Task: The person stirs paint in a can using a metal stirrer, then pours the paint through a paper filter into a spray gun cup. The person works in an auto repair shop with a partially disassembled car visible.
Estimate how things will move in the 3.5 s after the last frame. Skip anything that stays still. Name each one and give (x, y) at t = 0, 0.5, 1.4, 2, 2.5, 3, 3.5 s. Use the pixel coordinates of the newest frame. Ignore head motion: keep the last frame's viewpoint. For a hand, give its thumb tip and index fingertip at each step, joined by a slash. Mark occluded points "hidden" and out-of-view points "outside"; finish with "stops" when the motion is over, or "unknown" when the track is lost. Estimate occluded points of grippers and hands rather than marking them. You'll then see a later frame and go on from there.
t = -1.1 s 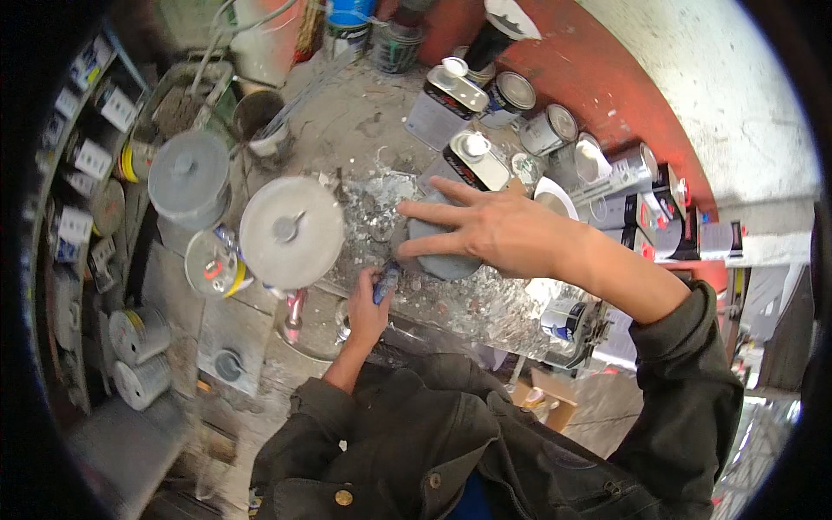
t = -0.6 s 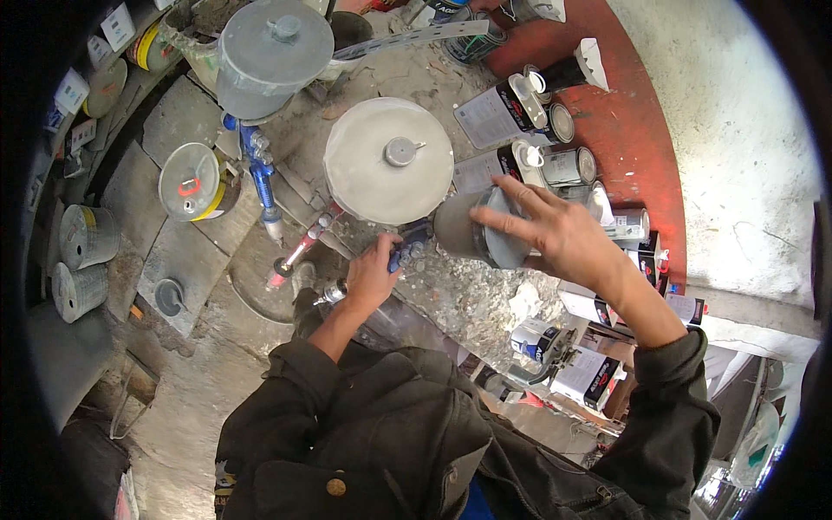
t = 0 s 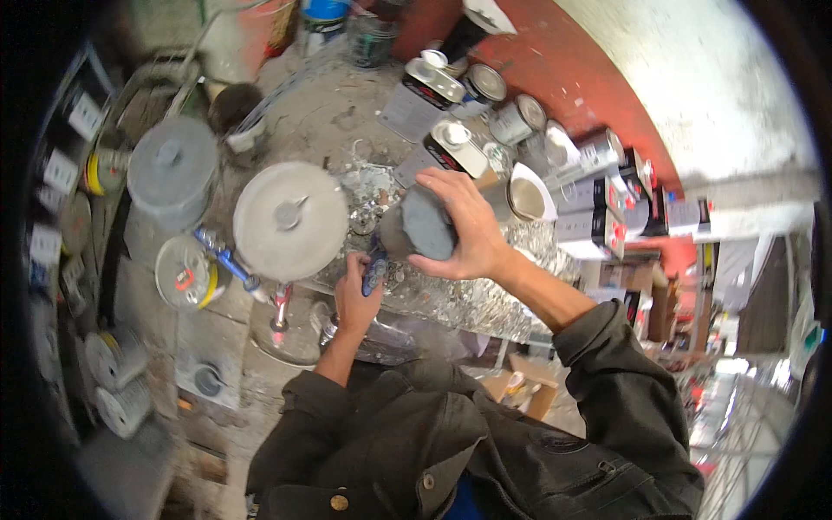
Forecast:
blue spray gun with grey cup: (400, 234) (351, 239) (335, 226) (326, 267) (365, 248) (372, 284) (386, 325)
grey spray cup lid: (429, 222) (412, 221) (322, 195) (289, 224) (350, 203) (335, 246) (353, 262)
white wiping rag: (521, 271) (521, 271) (522, 263) (527, 264) (602, 305) (615, 326) (583, 300)
left hand: (379, 275)/(363, 259) (358, 277)/(346, 260) (346, 277)/(331, 273) (365, 319)/(351, 319) (407, 328)/(394, 325) (422, 353)/(406, 356) (426, 391)/(409, 367)
right hand: (415, 257)/(421, 178) (393, 261)/(415, 170) (501, 267)/(505, 261) (507, 274)/(505, 271) (529, 290)/(546, 260) (544, 319)/(557, 308) (532, 277)/(512, 278)

